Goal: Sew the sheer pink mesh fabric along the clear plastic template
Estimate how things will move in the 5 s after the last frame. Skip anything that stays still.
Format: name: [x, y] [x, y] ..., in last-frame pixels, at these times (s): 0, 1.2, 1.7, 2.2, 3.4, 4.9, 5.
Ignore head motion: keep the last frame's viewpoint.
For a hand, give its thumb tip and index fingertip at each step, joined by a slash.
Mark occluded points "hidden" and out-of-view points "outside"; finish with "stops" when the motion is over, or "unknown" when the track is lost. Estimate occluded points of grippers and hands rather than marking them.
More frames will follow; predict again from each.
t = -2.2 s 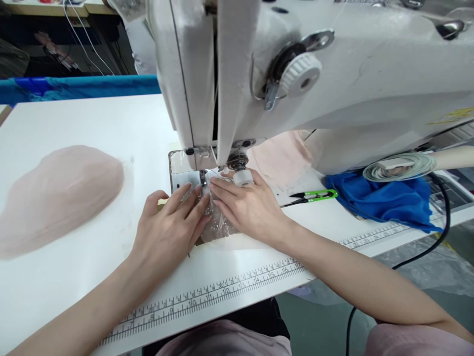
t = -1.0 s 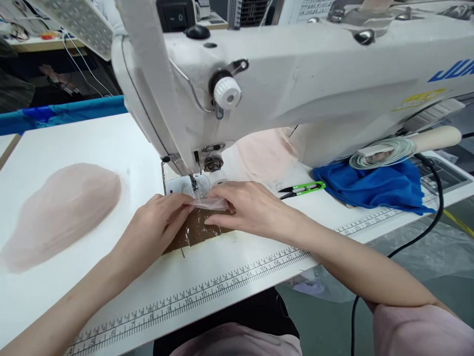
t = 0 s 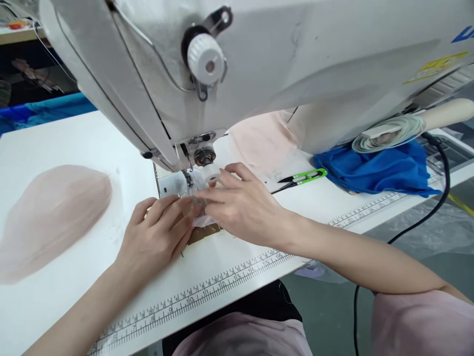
sheer pink mesh piece: [200, 203] [194, 195] [192, 194] [192, 192] [186, 190] [193, 193] [193, 193]
left hand: [189, 219]/[197, 211] [184, 211]/[193, 196] [184, 210]/[192, 196] [184, 207]/[190, 193] [169, 202]/[173, 189] [195, 215]/[192, 191] [197, 216]/[192, 190]
right hand: [210, 202]/[213, 212] [206, 194]/[196, 194] [205, 195]/[197, 194] [204, 194]/[198, 192] [190, 200]/[204, 189] [209, 193]/[198, 192] [210, 191]/[197, 188]

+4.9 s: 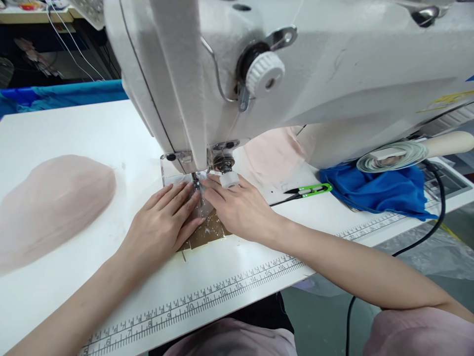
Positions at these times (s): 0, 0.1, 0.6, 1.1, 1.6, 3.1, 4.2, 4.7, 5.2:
sheer pink mesh piece: [201, 196] [202, 196] [201, 194] [201, 193] [196, 192] [199, 191] [198, 189] stops
left hand: [202, 219]/[201, 194] [204, 220]/[200, 193] [203, 218]/[203, 193] [203, 216]/[200, 190] [190, 219]/[198, 213] [194, 213]/[203, 204] [193, 215]/[203, 201] [194, 212]/[202, 194] [197, 221]/[202, 209]
right hand: [218, 197]/[205, 195] [219, 196]/[205, 191] [219, 196]/[205, 191] [218, 194]/[204, 190] [209, 204]/[202, 205] [211, 205]/[208, 212] [213, 200]/[206, 210] [210, 194]/[208, 203] [207, 205]/[203, 203]

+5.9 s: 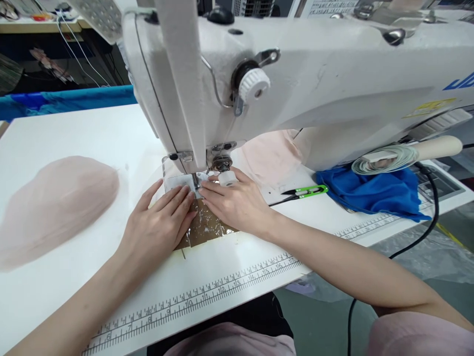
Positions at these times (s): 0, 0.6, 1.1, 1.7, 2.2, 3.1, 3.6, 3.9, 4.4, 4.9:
sheer pink mesh piece: [193, 182] [182, 183] [152, 283] [18, 205] [28, 215] hidden hidden hidden hidden hidden
sheer pink mesh piece: hidden hidden hidden hidden hidden [269, 164] [251, 283] [212, 291] [200, 261] [196, 244]
left hand: [194, 212]/[197, 195] [174, 202]/[177, 189] [136, 282]/[130, 306] outside/[19, 177] unknown
right hand: [206, 195]/[202, 193] [208, 197]/[203, 193] [157, 303]/[153, 277] [69, 164]/[67, 168] [114, 189]/[100, 182] [284, 149]/[273, 149] [232, 259]/[260, 270] [182, 264]/[222, 267] [182, 236]/[207, 241] [201, 213]/[196, 219]

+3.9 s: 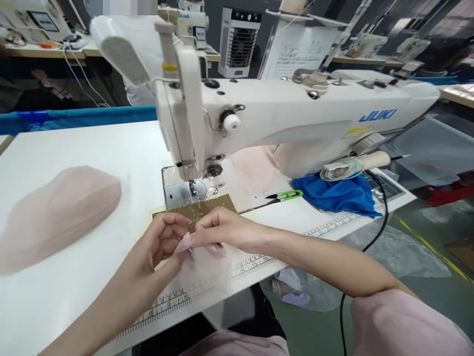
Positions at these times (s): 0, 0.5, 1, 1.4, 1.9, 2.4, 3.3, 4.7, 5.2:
sheer pink mesh piece: [209, 269] [199, 248] [194, 238] [192, 237] [189, 242] [193, 245] [206, 227] [206, 216] [206, 217]
left hand: [188, 247]/[188, 225] [194, 221]/[189, 219] [181, 216]/[185, 214] [180, 216]/[183, 221] [185, 219]/[188, 221] [184, 223]/[190, 212] [189, 220]/[199, 211] [198, 216]/[202, 196] [196, 215]/[197, 196]
right hand: [185, 247]/[217, 249] [184, 228]/[204, 232] [198, 212]/[194, 218] [192, 215]/[190, 214] [197, 219]/[189, 218] [196, 218]/[195, 224] [200, 201]/[200, 207] [206, 197]/[204, 196] [207, 196]/[203, 193]

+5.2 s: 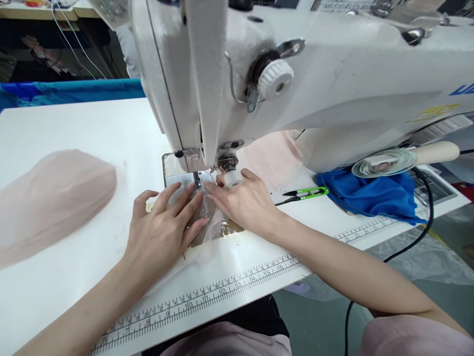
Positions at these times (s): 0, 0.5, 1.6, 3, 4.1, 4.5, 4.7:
sheer pink mesh piece: [212, 216] [205, 217] [206, 217] [203, 198] [203, 195] stops
left hand: [200, 214]/[202, 191] [180, 237]/[192, 248] [202, 227]/[193, 236] [192, 210]/[202, 197] [192, 217]/[206, 203] [190, 210]/[206, 196] [190, 211]/[206, 197]
right hand: [214, 191]/[209, 187] [229, 217]/[230, 227] [227, 208]/[226, 220] [214, 193]/[209, 199] [214, 200]/[213, 208] [216, 193]/[210, 201] [216, 194]/[209, 201]

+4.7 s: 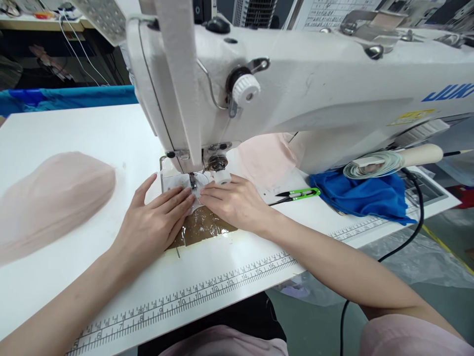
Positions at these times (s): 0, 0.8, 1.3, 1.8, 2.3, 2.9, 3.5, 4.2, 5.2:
sheer pink mesh piece: [196, 194] [194, 190] [193, 188] [193, 203] [192, 212] [202, 209] [201, 210] [195, 203] [195, 199]
left hand: [185, 211]/[200, 197] [184, 204]/[200, 190] [184, 202]/[195, 188] [189, 217]/[180, 208] [181, 205]/[192, 193] [197, 217]/[198, 194] [197, 217]/[199, 194] [186, 221]/[193, 217] [184, 192]/[196, 193]
right hand: [210, 194]/[204, 201] [209, 190]/[202, 196] [208, 189]/[202, 194] [215, 190]/[203, 197] [210, 201]/[198, 202] [211, 196]/[202, 193] [210, 195]/[201, 191] [196, 240]/[204, 209] [206, 191]/[205, 200]

